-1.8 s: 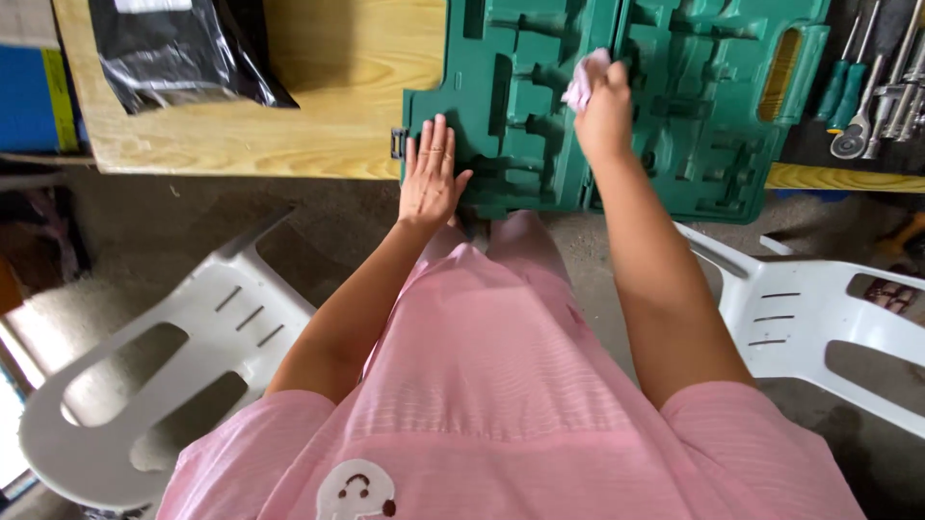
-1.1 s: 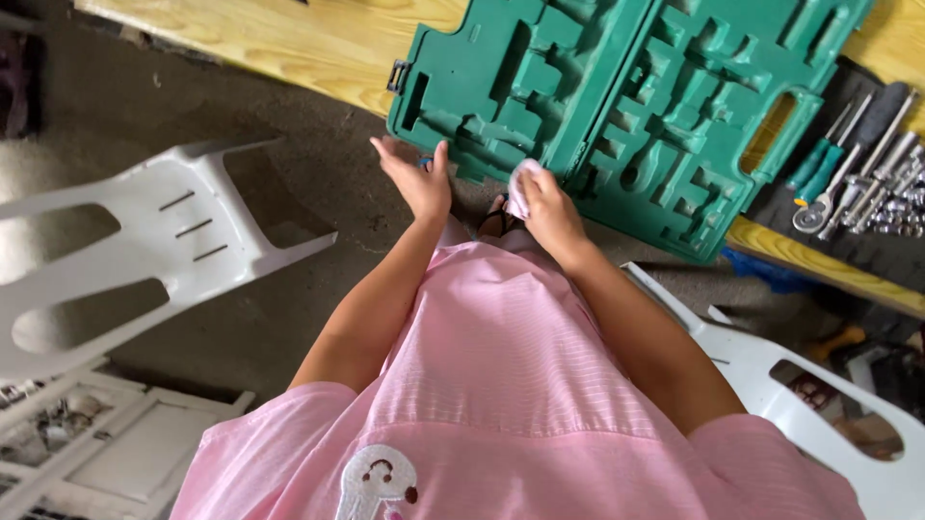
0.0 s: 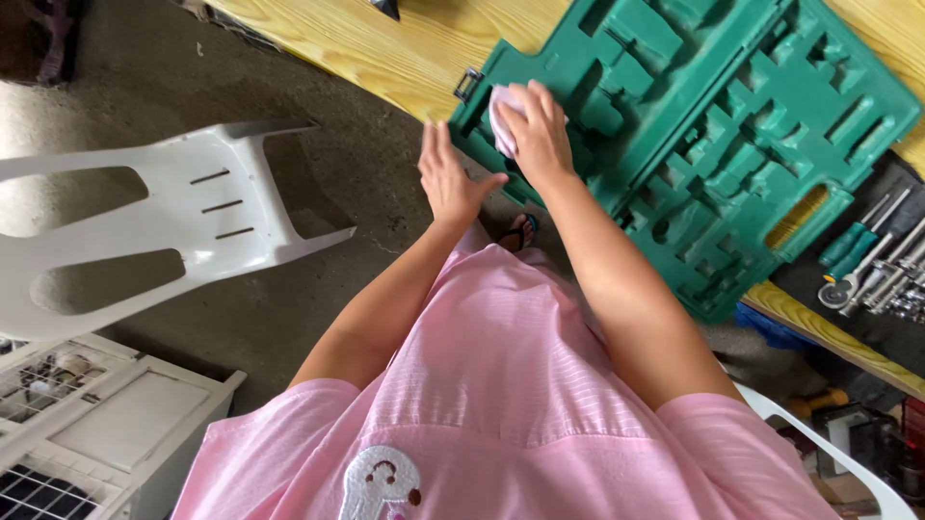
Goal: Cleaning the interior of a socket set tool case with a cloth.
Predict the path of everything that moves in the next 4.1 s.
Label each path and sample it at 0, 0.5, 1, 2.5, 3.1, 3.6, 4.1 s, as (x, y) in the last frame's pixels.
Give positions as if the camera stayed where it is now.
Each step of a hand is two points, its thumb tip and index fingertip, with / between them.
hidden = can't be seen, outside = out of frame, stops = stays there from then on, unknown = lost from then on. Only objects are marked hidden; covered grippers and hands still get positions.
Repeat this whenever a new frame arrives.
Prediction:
pale pink cloth: (503, 120) (505, 127) (554, 166) (596, 78) (617, 43) (684, 22) outside
left hand: (502, 178)/(439, 125) (500, 191)/(445, 119) (488, 198)/(465, 113) (478, 184)/(483, 112) (473, 167)/(484, 111) (476, 171)/(488, 112) (478, 186)/(487, 116)
right hand: (509, 129)/(500, 100) (506, 137)/(500, 110) (556, 165)/(552, 153) (602, 76)/(607, 65) (626, 55)/(633, 37) (690, 33)/(704, 19) outside

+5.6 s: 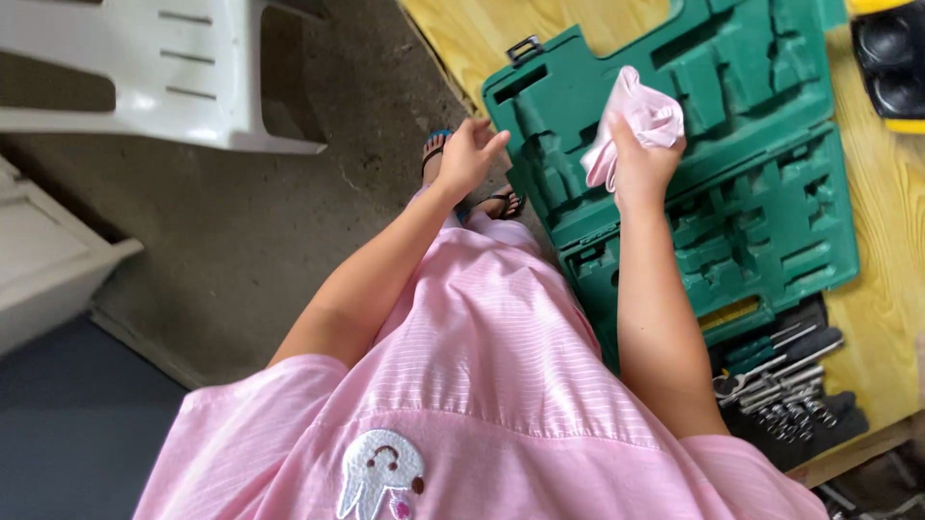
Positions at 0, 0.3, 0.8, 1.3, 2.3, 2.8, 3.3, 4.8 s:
pale pink cloth: (633, 124) (534, 140) (523, 158) (517, 151) (518, 165) (521, 171) (511, 148) (513, 171)
left hand: (507, 137)/(484, 122) (496, 132)/(481, 112) (494, 135)/(488, 109) (493, 135)/(487, 109) (487, 132)/(481, 107) (484, 125)/(479, 100) (481, 125)/(475, 101) (476, 126)/(470, 100)
right hand: (613, 113)/(635, 94) (544, 151)/(541, 123) (527, 171)/(523, 139) (521, 161)/(519, 137) (524, 175)/(520, 141) (530, 175)/(525, 157) (519, 152)/(516, 126) (523, 178)/(521, 146)

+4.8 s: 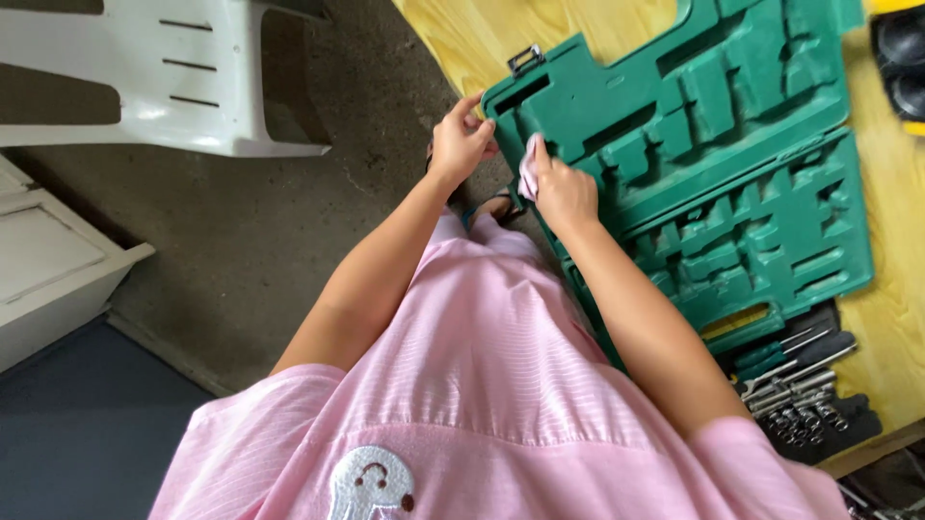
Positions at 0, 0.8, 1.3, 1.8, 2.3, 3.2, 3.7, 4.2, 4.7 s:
pale pink cloth: (530, 168) (547, 169) (551, 188) (557, 199) (560, 200) (530, 212) (556, 221) (605, 195) (565, 222)
left hand: (491, 122)/(484, 94) (491, 120)/(485, 91) (491, 118)/(484, 88) (487, 119)/(481, 90) (487, 120)/(481, 92) (487, 137)/(484, 111) (502, 142)/(496, 118) (515, 126)/(498, 107) (542, 172)/(533, 177)
right hand: (541, 174)/(538, 141) (551, 176)/(557, 152) (561, 190)/(562, 165) (566, 203)/(564, 182) (570, 208)/(566, 180) (532, 221)/(529, 198) (548, 229)/(551, 207) (611, 203)/(609, 172) (576, 213)/(584, 202)

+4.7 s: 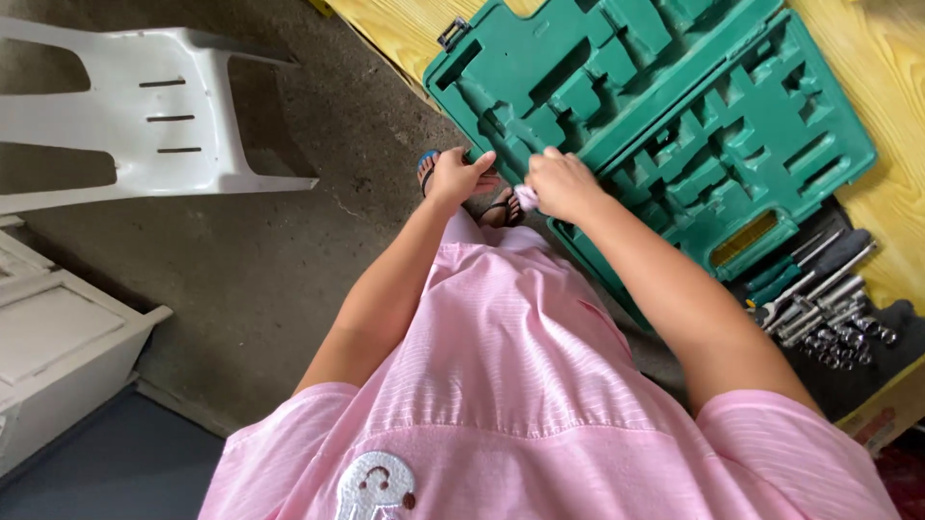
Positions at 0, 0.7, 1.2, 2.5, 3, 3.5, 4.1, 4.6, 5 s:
pale pink cloth: (528, 195) (541, 177) (535, 178) (546, 175) (546, 171) (593, 108) (576, 137) (574, 144) (623, 136)
left hand: (493, 151)/(489, 159) (490, 148)/(485, 151) (490, 147)/(482, 150) (487, 148)/(479, 147) (484, 146)/(477, 148) (483, 147)/(476, 152) (506, 170)/(537, 132) (499, 174)/(534, 133) (500, 175)/(534, 137)
right hand: (536, 184)/(542, 172) (550, 180)/(537, 173) (541, 185)/(533, 177) (549, 185)/(535, 176) (538, 185)/(533, 178) (599, 112)/(613, 105) (578, 150)/(576, 146) (561, 150)/(562, 149) (616, 134)/(621, 123)

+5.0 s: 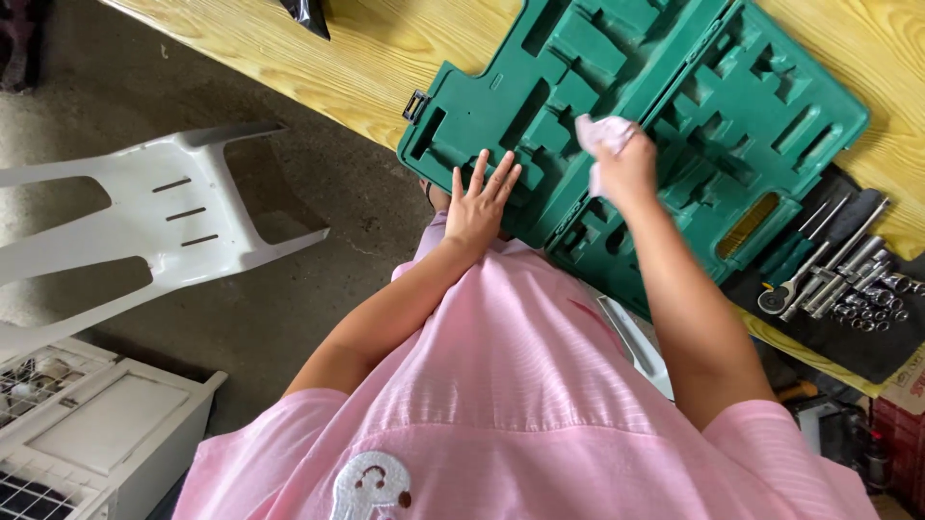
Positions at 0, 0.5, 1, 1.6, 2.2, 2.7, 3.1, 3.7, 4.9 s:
pale pink cloth: (604, 140) (579, 141) (549, 162) (517, 155) (537, 143) (539, 116) (518, 145) (544, 108) (533, 133)
right hand: (597, 140)/(599, 128) (569, 150)/(571, 145) (536, 166)/(545, 161) (519, 157)/(513, 139) (534, 144)/(538, 132) (543, 120)/(547, 104) (529, 152)/(514, 138) (549, 116)/(551, 98) (520, 126)/(524, 123)

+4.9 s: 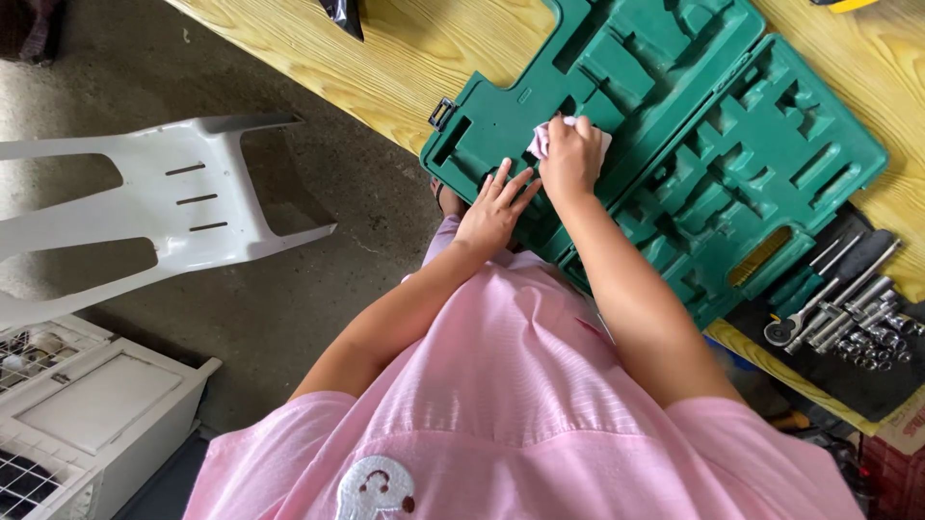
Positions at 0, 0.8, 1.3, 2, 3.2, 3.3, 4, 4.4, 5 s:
pale pink cloth: (556, 140) (541, 157) (581, 128) (576, 131) (536, 170) (526, 171) (607, 197) (608, 194) (585, 191)
left hand: (511, 211)/(540, 176) (512, 212)/(535, 184) (512, 216)/(539, 180) (509, 215)/(538, 181) (508, 216)/(535, 185) (508, 216)/(533, 185) (587, 190)/(583, 166) (595, 202)/(579, 202) (568, 223)/(570, 208)
right hand: (544, 132)/(548, 129) (545, 160)/(547, 147) (537, 124)/(549, 123) (564, 132)/(569, 116) (537, 167)/(537, 155) (530, 165)/(527, 156) (614, 182)/(621, 166) (629, 189)/(632, 174) (579, 189)/(611, 157)

